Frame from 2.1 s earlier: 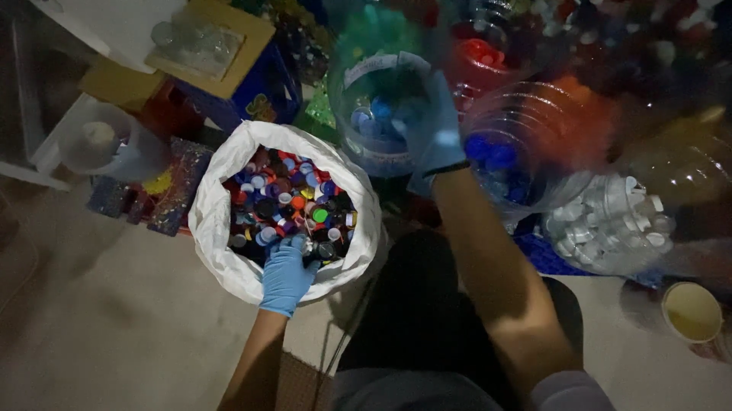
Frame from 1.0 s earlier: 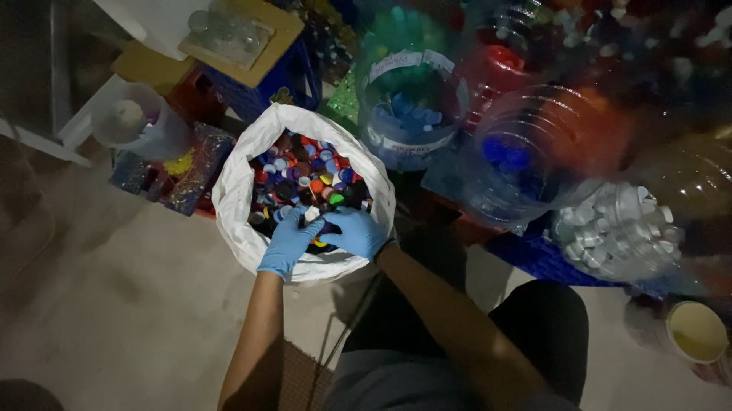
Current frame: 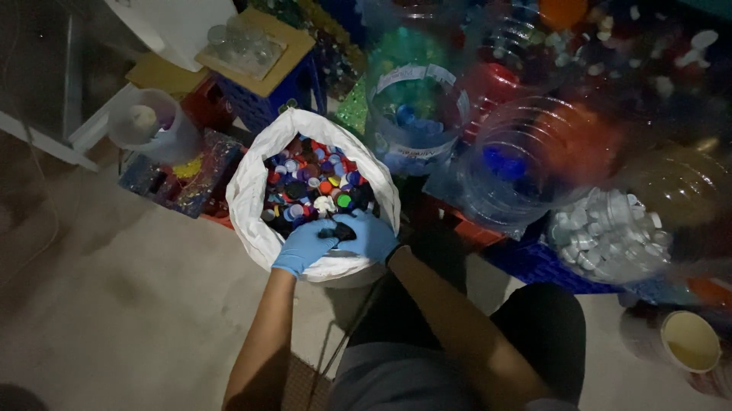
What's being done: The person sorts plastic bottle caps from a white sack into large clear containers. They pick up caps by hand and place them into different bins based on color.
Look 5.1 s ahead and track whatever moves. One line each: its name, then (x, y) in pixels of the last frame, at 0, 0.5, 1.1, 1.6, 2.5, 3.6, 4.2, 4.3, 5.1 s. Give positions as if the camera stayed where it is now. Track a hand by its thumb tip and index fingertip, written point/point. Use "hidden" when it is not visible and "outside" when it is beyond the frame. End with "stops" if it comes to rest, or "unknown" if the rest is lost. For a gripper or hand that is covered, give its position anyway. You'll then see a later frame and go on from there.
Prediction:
handful of light blue bottle caps: hidden hidden (341, 218) (339, 219) (358, 214) (360, 215) (354, 215) (353, 216) (360, 212)
left hand: (335, 236)/(335, 227) (297, 209)/(293, 206) (327, 222)/(320, 219) (330, 220)/(330, 215) (331, 225)/(328, 228) (332, 222)/(328, 216) (353, 212)/(350, 202) (348, 210)/(345, 202) (349, 212)/(345, 190)
right hand: (336, 244)/(332, 219) (343, 239)/(338, 227) (330, 225)/(333, 212) (327, 225)/(325, 211) (363, 192)/(350, 194) (366, 191)/(352, 199) (355, 191)/(345, 197) (352, 193)/(344, 196) (355, 198)/(351, 195)

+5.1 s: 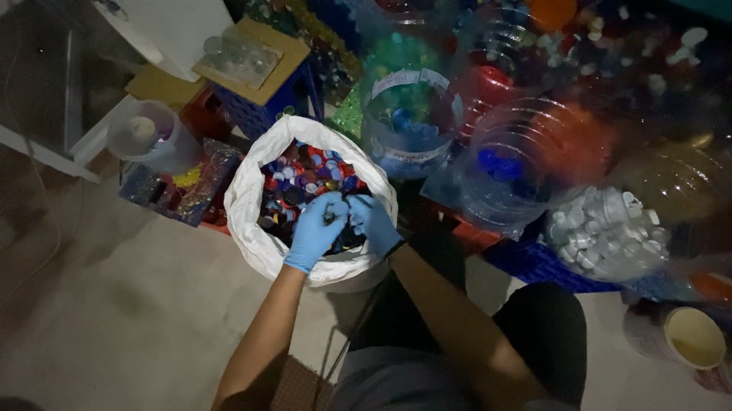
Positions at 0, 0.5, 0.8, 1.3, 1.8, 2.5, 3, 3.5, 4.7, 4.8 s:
handful of light blue bottle caps: (356, 217) (358, 219) (359, 216) (360, 217) (357, 216) (380, 180) (422, 120) (408, 125) stops
left hand: (344, 217)/(340, 195) (331, 176)/(333, 164) (338, 181)/(333, 172) (339, 191)/(339, 190) (335, 216)/(336, 203) (341, 233)/(344, 214) (342, 229)/(342, 214) (338, 222)/(339, 214) (297, 216)/(297, 203) (304, 217)/(303, 204)
right hand: (350, 203)/(347, 201) (347, 204)/(349, 205) (351, 202)/(346, 204) (360, 193)/(350, 197) (358, 199)/(350, 198) (390, 160)/(382, 154) (434, 74)/(416, 68) (363, 168)/(357, 160) (359, 175)/(352, 181) (352, 183)/(346, 191)

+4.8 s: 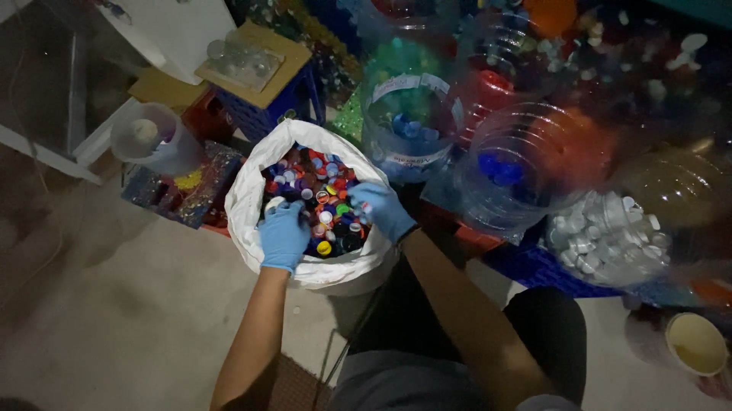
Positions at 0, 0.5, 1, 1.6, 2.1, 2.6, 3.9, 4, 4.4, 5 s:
handful of pale blue and white bottle caps: (365, 205) hidden hidden (362, 217) (362, 221) (353, 221) (362, 217) (358, 218) (362, 214) (350, 225)
crumpled white plastic piece: (274, 204) (302, 215) stops
left hand: (305, 220)/(305, 207) (334, 231)/(328, 229) (325, 223)/(323, 219) (338, 219)/(333, 219) (338, 217)/(330, 223) (335, 212)/(329, 219) (343, 217)/(338, 218) (348, 213)/(343, 215) (332, 207)/(333, 194) (335, 236)/(329, 234)
right hand: (354, 187)/(348, 195) (344, 227)/(358, 229) (346, 220)/(351, 222) (356, 200)/(362, 205) (360, 196)/(351, 197) (350, 210)/(345, 201) (351, 205)/(347, 202) (349, 206)/(345, 202) (351, 207)/(349, 205) (336, 222)/(341, 220)

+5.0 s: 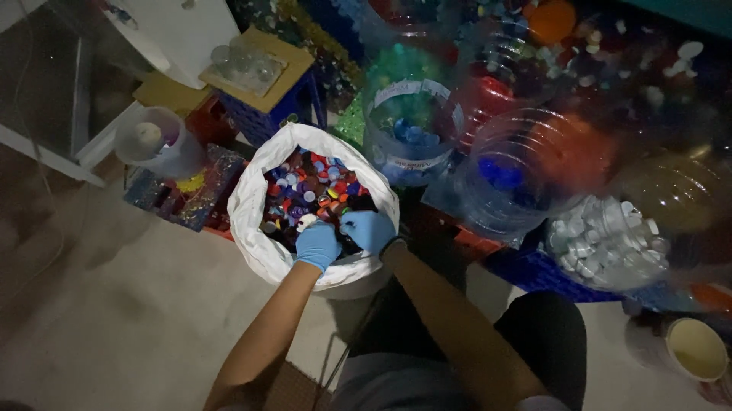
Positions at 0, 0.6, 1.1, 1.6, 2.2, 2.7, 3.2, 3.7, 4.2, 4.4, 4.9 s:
left hand: (336, 238)/(330, 236) (336, 239)/(333, 240) (338, 236)/(334, 235) (336, 235)/(331, 233) (329, 223)/(329, 219) (343, 207)/(344, 199) (313, 196)/(311, 184) (316, 200)/(313, 199) (354, 216)/(350, 194) (328, 209)/(324, 188) (320, 226)/(317, 229)
right hand: (337, 224)/(342, 222) (339, 230)/(349, 231) (337, 222)/(340, 221) (346, 223)/(348, 220) (365, 227)/(355, 223) (340, 203)/(340, 206) (344, 211)/(347, 200) (357, 196)/(347, 205) (348, 190)/(344, 198) (351, 196)/(347, 198) (358, 198)/(353, 198)

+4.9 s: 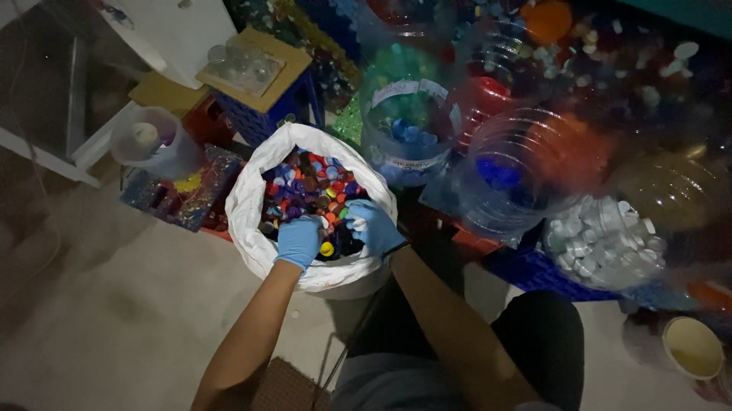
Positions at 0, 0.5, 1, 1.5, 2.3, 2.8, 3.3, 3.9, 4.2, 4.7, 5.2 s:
left hand: (319, 226)/(316, 229) (320, 222)/(318, 226) (332, 221)/(330, 221) (290, 184)/(288, 178) (282, 188)/(284, 194) (353, 211)/(351, 204) (298, 192)/(299, 184) (299, 218)/(300, 212) (301, 210)/(309, 209) (298, 215)/(307, 210) (283, 203)/(285, 193)
right hand: (357, 198)/(352, 198) (355, 204)/(346, 205) (339, 218)/(333, 211) (347, 210)/(336, 205) (349, 206)/(341, 199) (355, 182)/(343, 195) (348, 192)/(344, 193) (347, 208)/(345, 205) stops

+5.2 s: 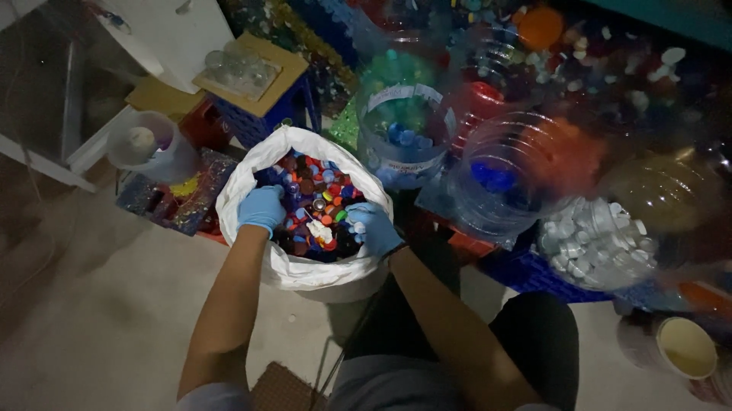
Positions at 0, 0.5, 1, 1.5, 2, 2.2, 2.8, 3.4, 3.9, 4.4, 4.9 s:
left hand: (281, 207)/(283, 197) (293, 197)/(291, 171) (292, 197)/(295, 197) (309, 190)/(301, 187) (311, 208)/(309, 199) (301, 215)/(299, 214) (307, 195)/(285, 178) (320, 193)/(324, 190) (314, 189)/(312, 189) (314, 201)/(313, 189) (311, 188)/(313, 187)
right hand: (345, 210)/(345, 208) (354, 212)/(342, 215) (342, 212)/(343, 210) (367, 203)/(347, 211) (348, 209)/(345, 209) (350, 209)/(346, 206) (372, 211)/(348, 215) (360, 213)/(350, 212) (355, 208)/(356, 206) (347, 206)/(346, 210) (345, 203)/(345, 194)

